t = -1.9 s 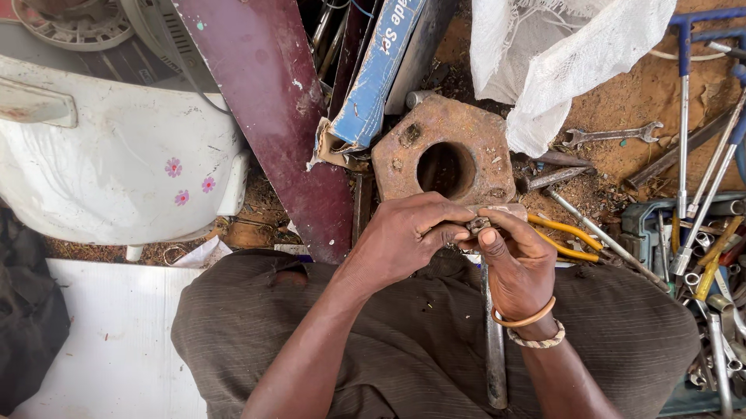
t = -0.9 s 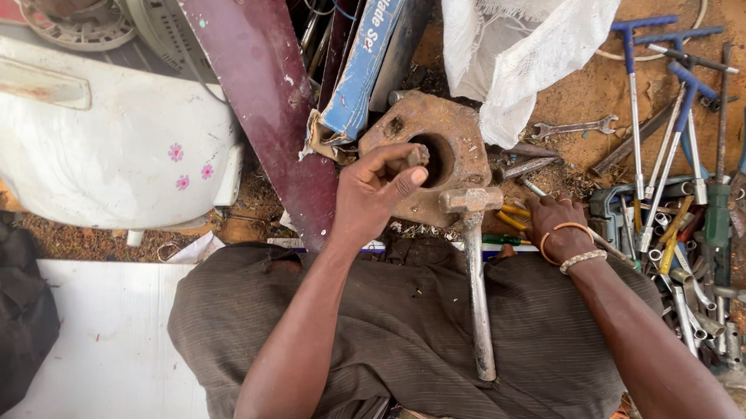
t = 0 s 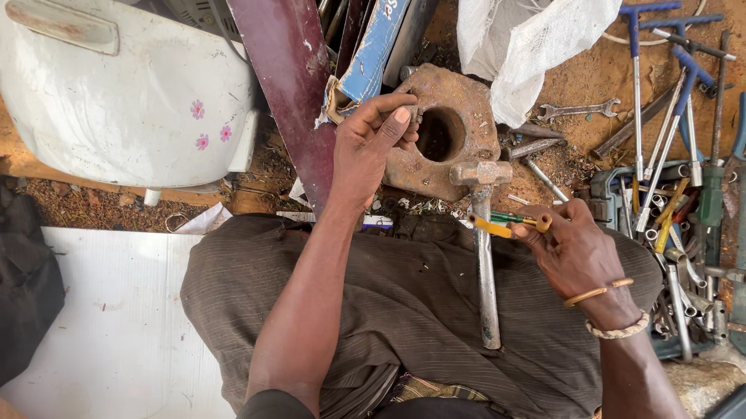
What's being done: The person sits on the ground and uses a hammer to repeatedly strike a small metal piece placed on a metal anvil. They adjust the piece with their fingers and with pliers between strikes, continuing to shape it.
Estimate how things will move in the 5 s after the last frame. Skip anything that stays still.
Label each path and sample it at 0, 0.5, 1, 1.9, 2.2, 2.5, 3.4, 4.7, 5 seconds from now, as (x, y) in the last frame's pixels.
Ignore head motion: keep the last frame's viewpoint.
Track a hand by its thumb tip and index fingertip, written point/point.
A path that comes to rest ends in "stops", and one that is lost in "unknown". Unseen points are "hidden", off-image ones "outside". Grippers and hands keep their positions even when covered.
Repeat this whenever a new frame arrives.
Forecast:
yellow-handled pliers: (504, 225) (710, 303) (533, 282) (527, 285) (525, 283) (540, 280) (536, 273) hidden (605, 283)
small metal piece: (413, 116) (400, 130) (415, 166) (438, 222) (494, 243) (532, 299) (523, 300) hidden (494, 187)
left hand: (405, 112)/(413, 98) (395, 117)/(402, 114) (391, 205)/(386, 201) (447, 221)/(439, 221) (494, 248)/(491, 247) (537, 307)/(528, 303) (522, 299)/(518, 296) (356, 331)/(368, 294) (484, 205)/(491, 169)
right hand: (525, 231)/(535, 220) (723, 414)/(677, 366) (565, 331)/(556, 334) (529, 320)/(538, 317) (526, 320)/(528, 313) (535, 315)/(525, 296) (526, 309)/(517, 298) unknown

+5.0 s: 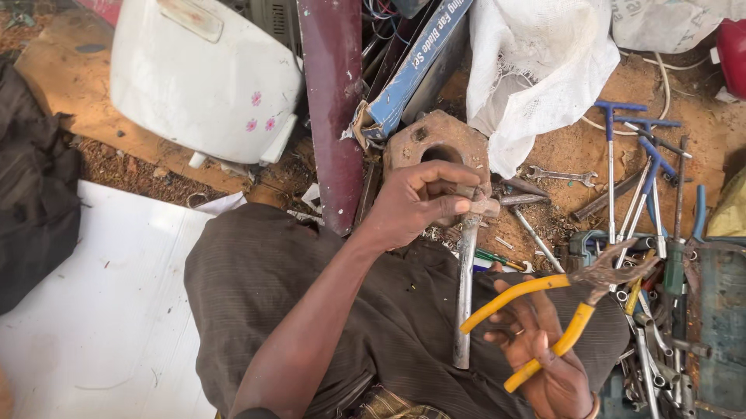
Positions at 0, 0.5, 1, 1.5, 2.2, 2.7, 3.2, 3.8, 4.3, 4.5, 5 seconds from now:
yellow-handled pliers: (565, 300) (487, 279) (502, 274) (523, 279) (515, 273) (504, 286) (533, 233) (523, 227) stops
small metal piece: (478, 193) (453, 197) (449, 200) (455, 217) (465, 221) (459, 212) (448, 198) (437, 195) (432, 201) (426, 205) (423, 202)
left hand: (468, 205)/(477, 179) (445, 204)/(458, 184) (448, 211)/(454, 197) (456, 226)/(460, 215) (463, 211)/(455, 216) (459, 210)/(461, 214) (441, 200)/(448, 188) (434, 178)/(439, 187) (434, 202)/(431, 193) (431, 206)/(424, 194) (420, 205)/(418, 191)
right hand: (543, 334)/(527, 279) (490, 304)/(483, 269) (497, 302)/(503, 261) (508, 299)/(525, 258) (514, 294)/(531, 251) (487, 303)/(505, 268) (521, 237)/(535, 218) (491, 229)/(509, 218) (436, 261)/(471, 230) stops

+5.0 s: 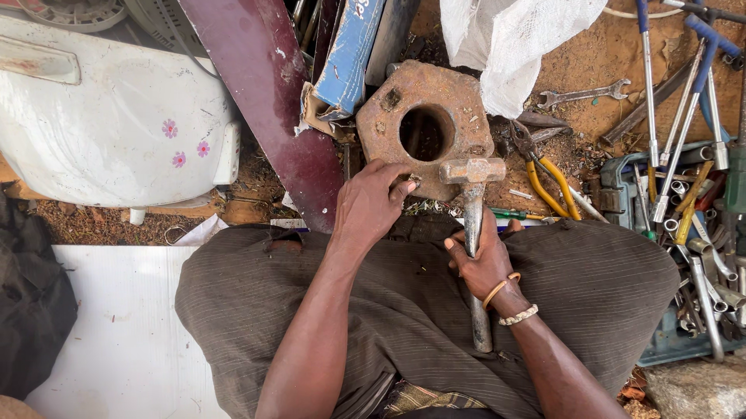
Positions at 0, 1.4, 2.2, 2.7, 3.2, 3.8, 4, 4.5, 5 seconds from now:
hammer with metal handle: (473, 244) (473, 244) (473, 244) (473, 244) (473, 244) (475, 251) (501, 254) (547, 257) (543, 266)
flat steel chisel: (351, 165) (345, 157) (351, 153) (440, 160) (449, 155) (457, 156) (461, 167) stops
left hand: (411, 185)/(406, 166) (362, 179)/(347, 167) (367, 153)/(356, 131) (444, 170)/(447, 140) (443, 170)/(445, 132) (450, 176)/(451, 141) (451, 186)/(458, 151) stops
right hand: (443, 237)/(471, 192) (440, 236)/(470, 189) (436, 233)/(462, 190) (433, 231)/(455, 206) (433, 230)/(455, 206) (457, 215)/(452, 207) (494, 235)/(491, 215) (548, 286)/(543, 226) (546, 289)/(535, 235)

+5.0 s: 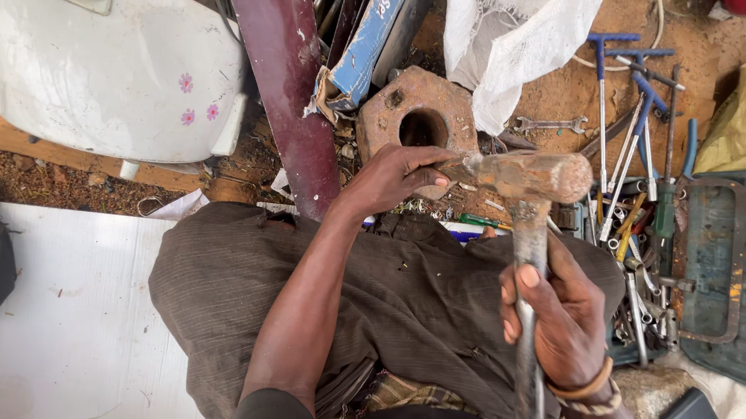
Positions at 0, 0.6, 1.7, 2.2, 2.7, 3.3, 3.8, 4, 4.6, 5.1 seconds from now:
hammer with metal handle: (530, 250) (624, 259) (522, 251) (566, 258) (532, 254) (476, 236) (467, 236) stops
small metal piece: (404, 175) (404, 175) (404, 175) (404, 175) (404, 175) (404, 175) (404, 175) (421, 178) (463, 201) (459, 201)
flat steel chisel: (459, 168) (478, 166) (470, 165) (472, 167) (458, 145) (373, 130) (393, 127) stops
left hand: (448, 184)/(455, 154) (441, 180)/(456, 152) (444, 174)/(457, 145) (440, 172)/(451, 145) (437, 158)/(445, 138) (343, 161)/(331, 160) (404, 184)/(412, 159) (426, 187)/(429, 165) (450, 203)/(458, 183) (450, 196)/(447, 189)
right hand: (534, 269)/(524, 224) (616, 304)/(599, 258) (531, 268)/(516, 229) (559, 275)/(539, 225) (534, 243)/(508, 227) (472, 213)/(447, 216) (461, 218)/(440, 213) (468, 213)/(473, 200) (473, 215)/(470, 192) (468, 211)/(467, 189)

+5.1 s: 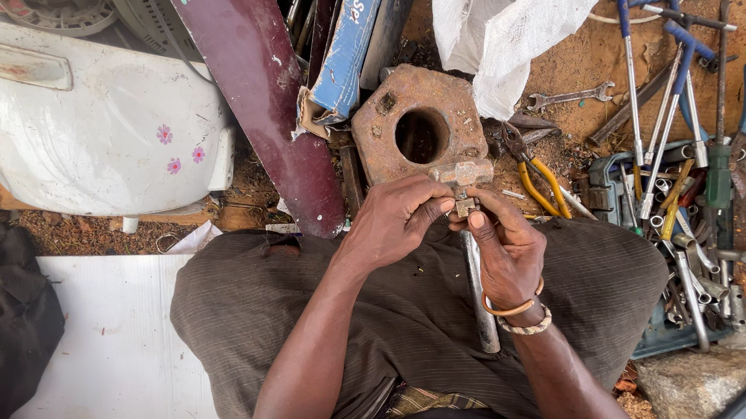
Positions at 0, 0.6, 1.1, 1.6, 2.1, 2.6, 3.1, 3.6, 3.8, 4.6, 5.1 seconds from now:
hammer with metal handle: (472, 254) (472, 254) (472, 254) (472, 254) (472, 254) (472, 254) (472, 254) (468, 247) (467, 250) (495, 224) (529, 222)
small metal piece: (465, 205) (473, 205) (470, 206) (461, 201) (456, 197) (446, 191) (410, 183) (404, 180) (402, 176) (404, 171) (402, 169)
left hand: (451, 205)/(448, 198) (456, 219)/(459, 194) (454, 217)/(456, 196) (448, 219)/(461, 186) (447, 213)/(452, 185) (437, 196)/(442, 174) (402, 185)/(411, 168) (401, 190)/(395, 172) (385, 182)/(390, 169) stops
right hand: (474, 218)/(472, 192) (475, 222)/(475, 193) (468, 220)/(474, 194) (465, 215)/(466, 187) (464, 210)/(464, 188) (454, 214)/(455, 192) (468, 223)/(479, 203) (455, 236)/(445, 232) (463, 236)/(450, 229) (478, 248)/(512, 200) (500, 249)/(537, 198)

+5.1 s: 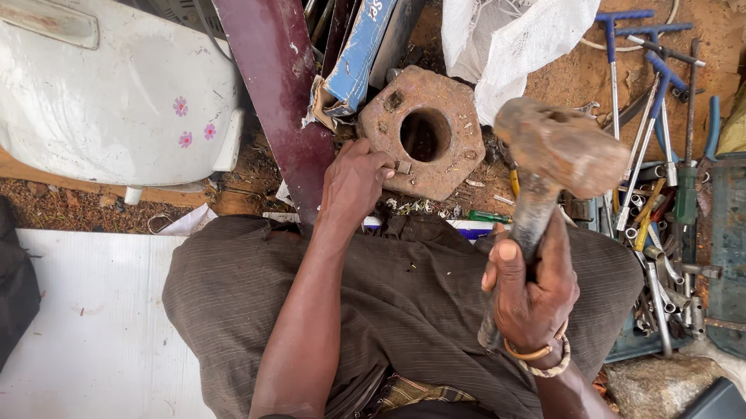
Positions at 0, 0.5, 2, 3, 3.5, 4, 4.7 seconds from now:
hammer with metal handle: (533, 209) (523, 210) (479, 241) (481, 239) (464, 229) (495, 231) (481, 228)
small metal piece: (402, 166) (404, 166) (403, 166) (414, 175) stops
left hand: (387, 171)/(391, 163) (387, 172)/(395, 162) (400, 183)/(393, 166) (407, 185)/(412, 163) (404, 181)/(407, 162) (409, 181)/(410, 164) (413, 180)/(415, 160)
right hand: (498, 241)/(532, 196) (497, 238)/(529, 194) (478, 228)/(467, 206) (475, 226)/(466, 213) (450, 243)/(470, 206) (469, 251)/(496, 210) (467, 238)/(490, 201)

